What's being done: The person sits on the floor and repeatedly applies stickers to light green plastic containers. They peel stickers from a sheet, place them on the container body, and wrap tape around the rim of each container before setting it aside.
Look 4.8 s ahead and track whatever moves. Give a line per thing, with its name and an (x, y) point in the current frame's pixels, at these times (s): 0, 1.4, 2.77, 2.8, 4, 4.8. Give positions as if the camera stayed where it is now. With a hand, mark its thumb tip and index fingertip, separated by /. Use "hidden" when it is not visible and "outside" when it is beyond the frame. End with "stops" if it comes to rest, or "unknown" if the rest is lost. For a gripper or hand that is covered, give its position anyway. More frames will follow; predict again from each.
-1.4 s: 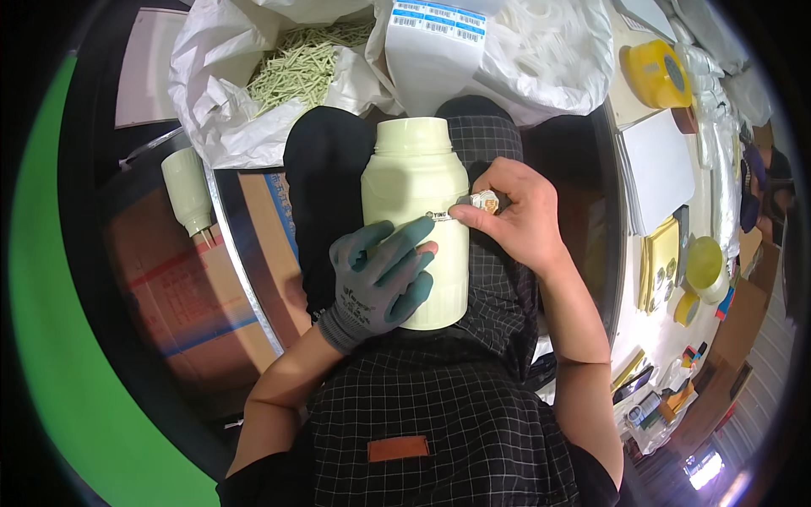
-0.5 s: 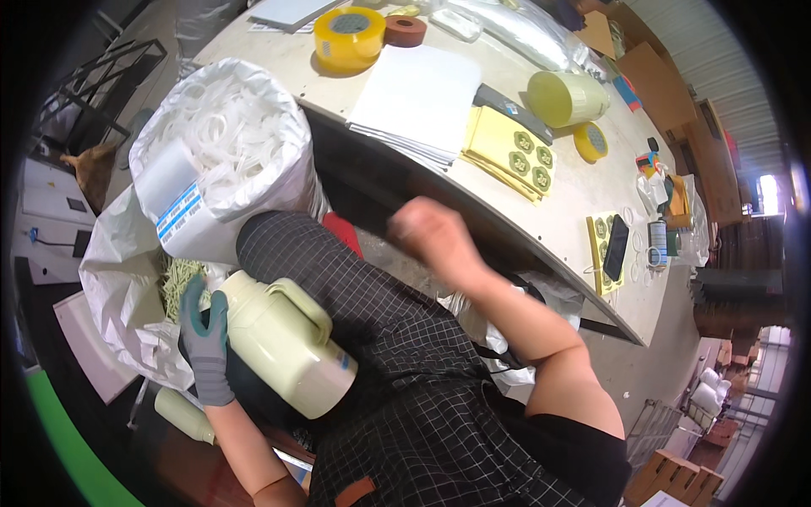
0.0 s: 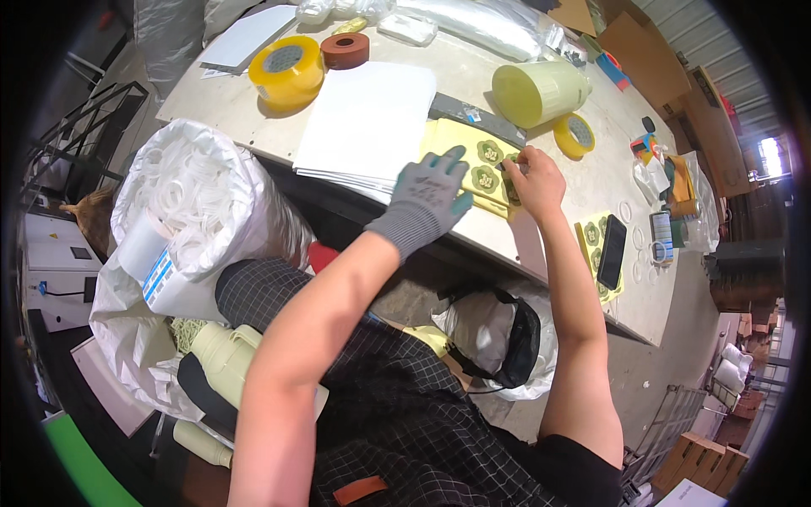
light green plastic thermos shell: (234, 361) (256, 382) (336, 168) (375, 131) (532, 79) (532, 79)
small blade with taped handle: (517, 161) (235, 369) (395, 257) (425, 205) (477, 152) (477, 152)
flower-shaped green sticker: (512, 169) (255, 392) (314, 153) (350, 105) (542, 75) (542, 75)
left hand: (467, 197)/(458, 168) (327, 421)/(264, 414) (322, 399)/(299, 400) (326, 395)/(304, 393) (342, 377)/(324, 362) (355, 382)/(342, 367)
right hand: (506, 161)/(522, 163) (251, 376)/(259, 339) (396, 220)/(397, 221) (420, 178)/(422, 177) (397, 172)/(389, 159) (460, 214)/(452, 214)

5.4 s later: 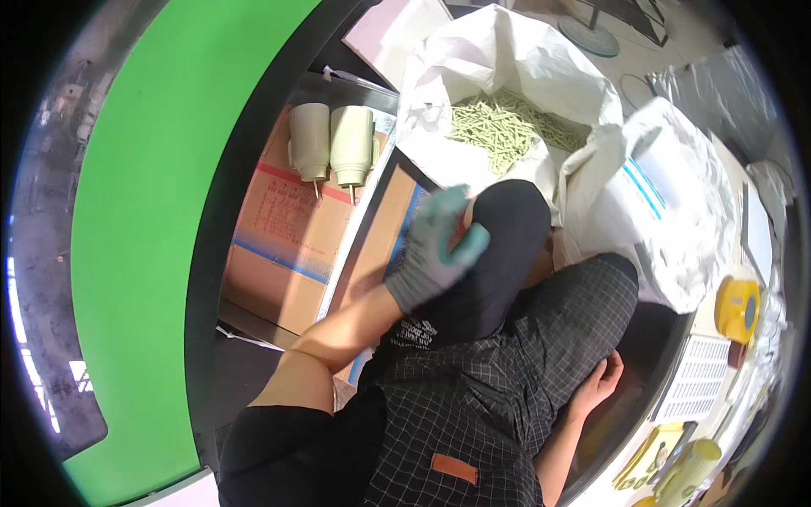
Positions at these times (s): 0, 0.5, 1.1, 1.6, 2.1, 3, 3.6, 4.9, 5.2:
light green plastic thermos shell: (351, 144) (350, 143) (382, 113) (306, 174) (331, 220) stops
roll of blue barcode labels: (656, 175) (656, 175) (656, 175) (656, 175) (647, 166) (665, 161) (664, 158) (658, 161) (658, 161)
light green plastic sprue stick: (352, 194) (361, 202) (371, 211) hidden hidden hidden hidden hidden hidden
left hand: (476, 232)/(471, 201) (365, 174)/(342, 178) (339, 178)/(375, 176) (356, 161)/(356, 157) (574, 174)/(579, 164) (480, 230)/(487, 237) (574, 114)/(604, 114) (527, 223)/(529, 188) (545, 267)/(556, 236)
right hand: (603, 363)/(610, 352) (604, 376)/(618, 357) (562, 304)/(585, 286) (591, 298)/(602, 285) (651, 247)/(629, 223) (667, 208)/(637, 173) (636, 211)/(652, 191) (663, 247)/(684, 219) (667, 231)/(686, 217)

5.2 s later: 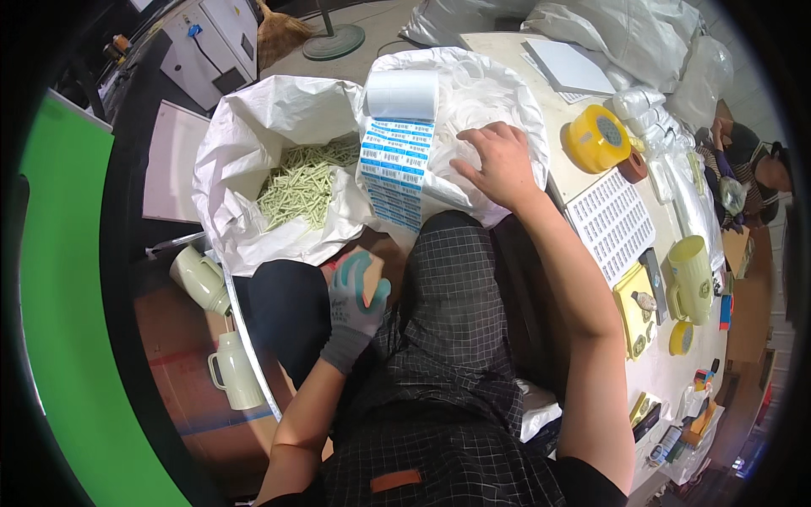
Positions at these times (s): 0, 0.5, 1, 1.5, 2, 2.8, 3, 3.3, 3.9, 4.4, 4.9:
light green plastic thermos shell: (238, 371) (238, 371) (244, 363) (356, 355) (380, 335) (293, 238) (314, 274) (395, 338) (400, 319) (389, 318) (401, 322)
light green plastic sprue stick: hidden (209, 336) (231, 319) (397, 437) (365, 360) hidden hidden hidden hidden hidden hidden
translucent white plastic ring: hidden hidden hidden hidden hidden hidden hidden (505, 140) (399, 337) (386, 307) (401, 308)
left hand: (386, 283)/(371, 255) (267, 324)/(245, 319) (233, 365)/(224, 371) (336, 300)/(325, 268) (405, 379)/(377, 328) (329, 289)/(247, 260) (357, 308)/(279, 277) (434, 368)/(402, 320) (410, 350)/(393, 321) (398, 354)/(385, 331) (387, 327)/(385, 308)
right hand: (459, 161)/(466, 134) (475, 218)/(475, 189) (425, 352)/(417, 332) (386, 409)/(410, 316) (369, 363)/(380, 300) (319, 295)/(290, 243) (391, 254)/(392, 215) (496, 140)/(510, 143) (405, 340)/(415, 327) (407, 368)/(403, 342) (397, 365)/(408, 347)

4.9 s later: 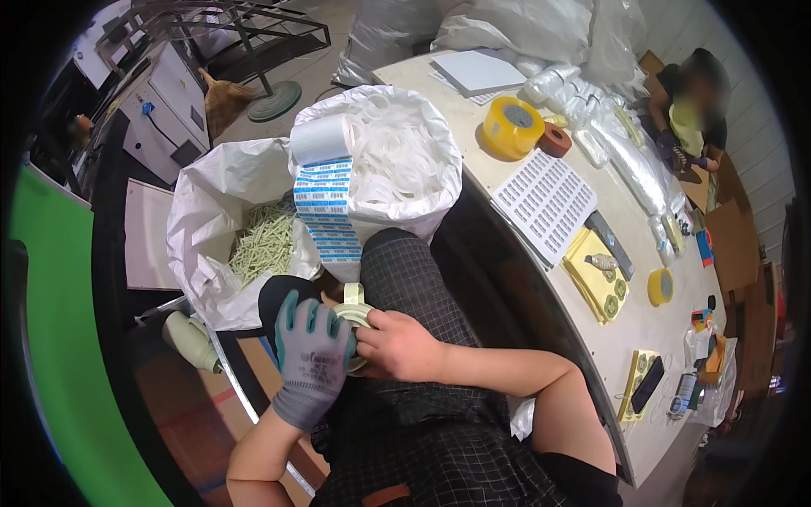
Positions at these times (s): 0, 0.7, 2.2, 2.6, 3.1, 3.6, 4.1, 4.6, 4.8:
light green plastic thermos shell: (354, 330) (385, 349) (364, 327) (359, 336) (378, 348) (365, 344) (358, 322) stops
yellow backing sheet: hidden hidden hidden hidden hidden (584, 251) (584, 251) (619, 262) (629, 266)
blue and white barcode sticker: hidden hidden (305, 316) (299, 333) hidden hidden hidden hidden hidden
left hand: (343, 338)/(338, 321) (399, 367)/(381, 334) (294, 326)/(295, 325) (295, 337)/(291, 336) (329, 386)/(326, 367) (387, 363)/(380, 338) (530, 290)/(540, 244) (530, 293)/(542, 252) (529, 293)/(542, 252)
right hand: (364, 373)/(369, 354) (435, 394)/(449, 338) (419, 386)/(418, 326) (414, 387)/(406, 344) (366, 315)/(373, 273) (583, 255)/(583, 240) (577, 223)/(577, 208) (552, 156)/(556, 141) (552, 154)/(555, 139)

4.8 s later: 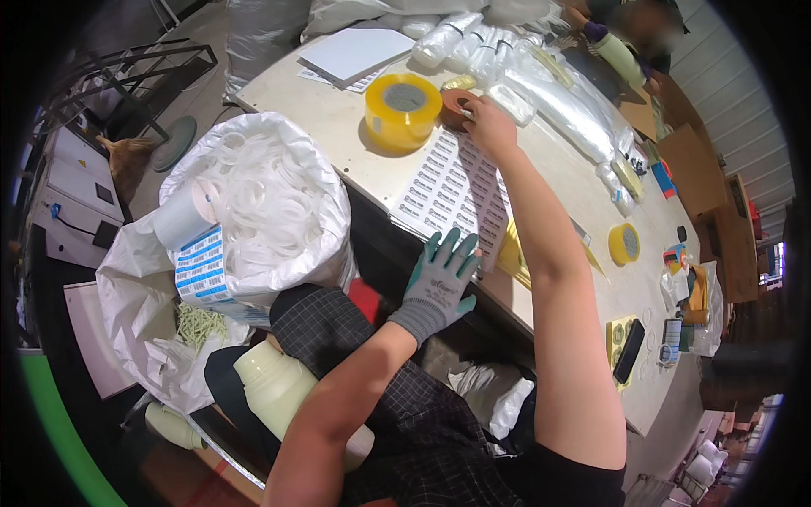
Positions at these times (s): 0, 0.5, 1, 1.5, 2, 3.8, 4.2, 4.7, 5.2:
light green plastic thermos shell: (289, 395) (289, 395) (289, 395) (289, 395) (289, 395) (289, 395) (307, 405) stops
small blade with taped handle: hidden (518, 131) (615, 175) (550, 263) (564, 250) (285, 384) (281, 435) (287, 425) (289, 401)
reddish-brown tape roll: (457, 109) (514, 130) (522, 150) stops
yellow backing sheet: (585, 247) (601, 217) (584, 230) (532, 245) (530, 246) hidden hidden hidden hidden
left hand: (472, 299)/(475, 249) (472, 296)/(478, 247) (468, 295)/(474, 245) (466, 293)/(472, 242) (505, 314)/(520, 273) (386, 437)/(370, 421) (332, 441)/(313, 430) (329, 439)/(307, 428) (328, 438)/(312, 420)
right hand: (465, 125)/(466, 106) (514, 143)/(519, 124) (603, 185)/(602, 184) (538, 263)/(538, 248) (547, 246)/(559, 230) (352, 343)/(325, 329) (333, 403)/(300, 406) (338, 399)/(305, 399) (356, 373)/(330, 360)

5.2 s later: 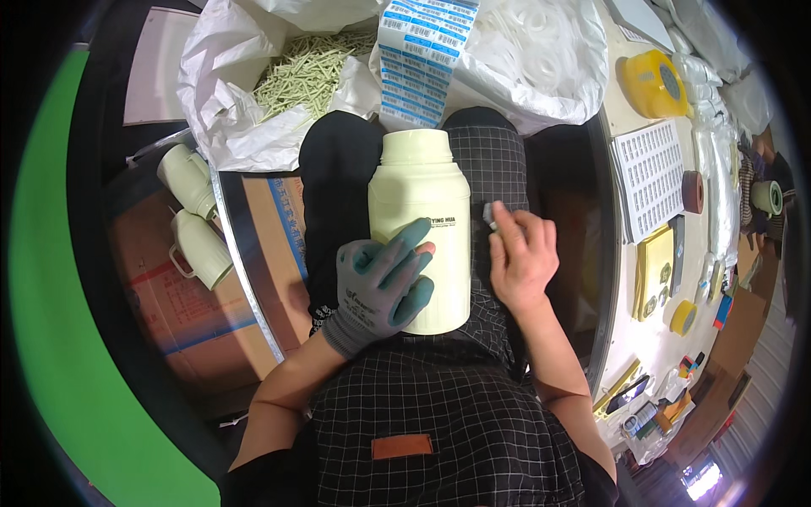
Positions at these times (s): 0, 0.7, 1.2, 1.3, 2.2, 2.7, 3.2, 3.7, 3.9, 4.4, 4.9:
light green plastic thermos shell: (419, 231) (392, 238) (430, 212) (430, 212) (430, 212) (414, 233) (413, 232) (412, 231) (412, 230) (411, 231) (418, 227)
small blade with taped handle: (490, 215) hidden hidden hidden hidden (465, 276) (463, 278) (467, 283) (464, 282) (459, 283) (457, 296)
flower-shaped green sticker: hidden (672, 320) (654, 300) (654, 298) (565, 283) (413, 258) (403, 255) (412, 255) (410, 255) stops
left hand: (424, 281)/(425, 251) (367, 155)/(375, 135) (615, 300)/(649, 277) (613, 297)/(639, 273) (544, 360)/(557, 343) (423, 308)/(399, 278) (426, 308)/(394, 275) (430, 309)/(396, 275) (427, 307)/(393, 272) (432, 310)/(400, 274) (429, 301)/(407, 256)
right hand: (496, 235)/(495, 205) (486, 285)/(498, 261) (642, 290)/(650, 287) (638, 291)/(646, 287) (622, 266)/(636, 240) (446, 280)/(429, 260) (445, 287)/(431, 261) (453, 293)/(436, 264) (452, 294)/(434, 265) (438, 296)/(428, 265) (464, 311)/(464, 279)

